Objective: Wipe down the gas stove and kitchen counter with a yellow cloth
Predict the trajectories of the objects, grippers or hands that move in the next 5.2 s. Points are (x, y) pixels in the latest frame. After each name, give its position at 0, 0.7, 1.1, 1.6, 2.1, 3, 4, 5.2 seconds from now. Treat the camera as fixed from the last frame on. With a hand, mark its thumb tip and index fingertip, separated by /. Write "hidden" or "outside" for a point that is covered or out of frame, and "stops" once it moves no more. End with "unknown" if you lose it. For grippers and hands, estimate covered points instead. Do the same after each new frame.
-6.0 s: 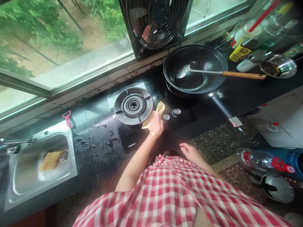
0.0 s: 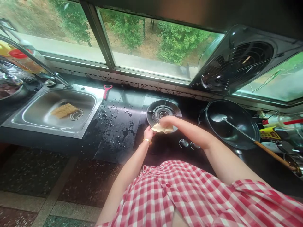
yellow cloth: (162, 128) (154, 105) (161, 90) (154, 115) (162, 98) hidden (150, 85) hidden
right hand: (164, 126)/(163, 127) (155, 106)/(156, 105) (164, 90)/(165, 86) (156, 108)/(152, 108) (176, 117)/(178, 113) stops

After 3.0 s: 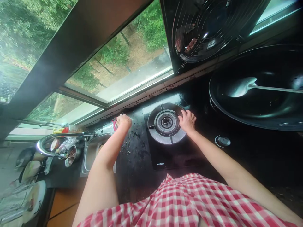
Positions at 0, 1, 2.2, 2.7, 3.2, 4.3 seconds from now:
yellow cloth: hidden (136, 103) hidden hidden (175, 133) (184, 120)
right hand: (180, 116)/(181, 111) (180, 116)/(181, 111) (180, 116)/(182, 111) (180, 116)/(182, 111) (174, 134)/(172, 124) (181, 122)/(184, 119)

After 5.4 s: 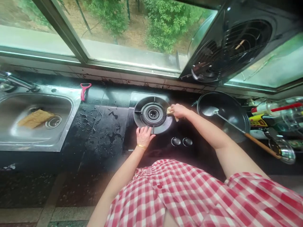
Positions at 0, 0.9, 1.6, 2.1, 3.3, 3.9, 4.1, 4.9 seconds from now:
yellow cloth: (171, 111) (164, 105) (140, 133) (150, 134) hidden (145, 131) (158, 143) (183, 126)
round metal burner grate: (153, 115) (160, 97) (157, 93) (158, 95) (151, 81) (159, 97) (158, 107) (155, 114)
left hand: (154, 136)/(152, 129) (157, 101)/(149, 104) (154, 96)/(146, 99) (153, 99)/(146, 101) (142, 81)/(135, 88) (156, 104)/(150, 107) (162, 122)/(157, 121) (157, 133)/(153, 129)
right hand: (173, 111)/(170, 110) (165, 112)/(162, 107) (142, 136)/(139, 132) (152, 136)/(151, 130) unknown

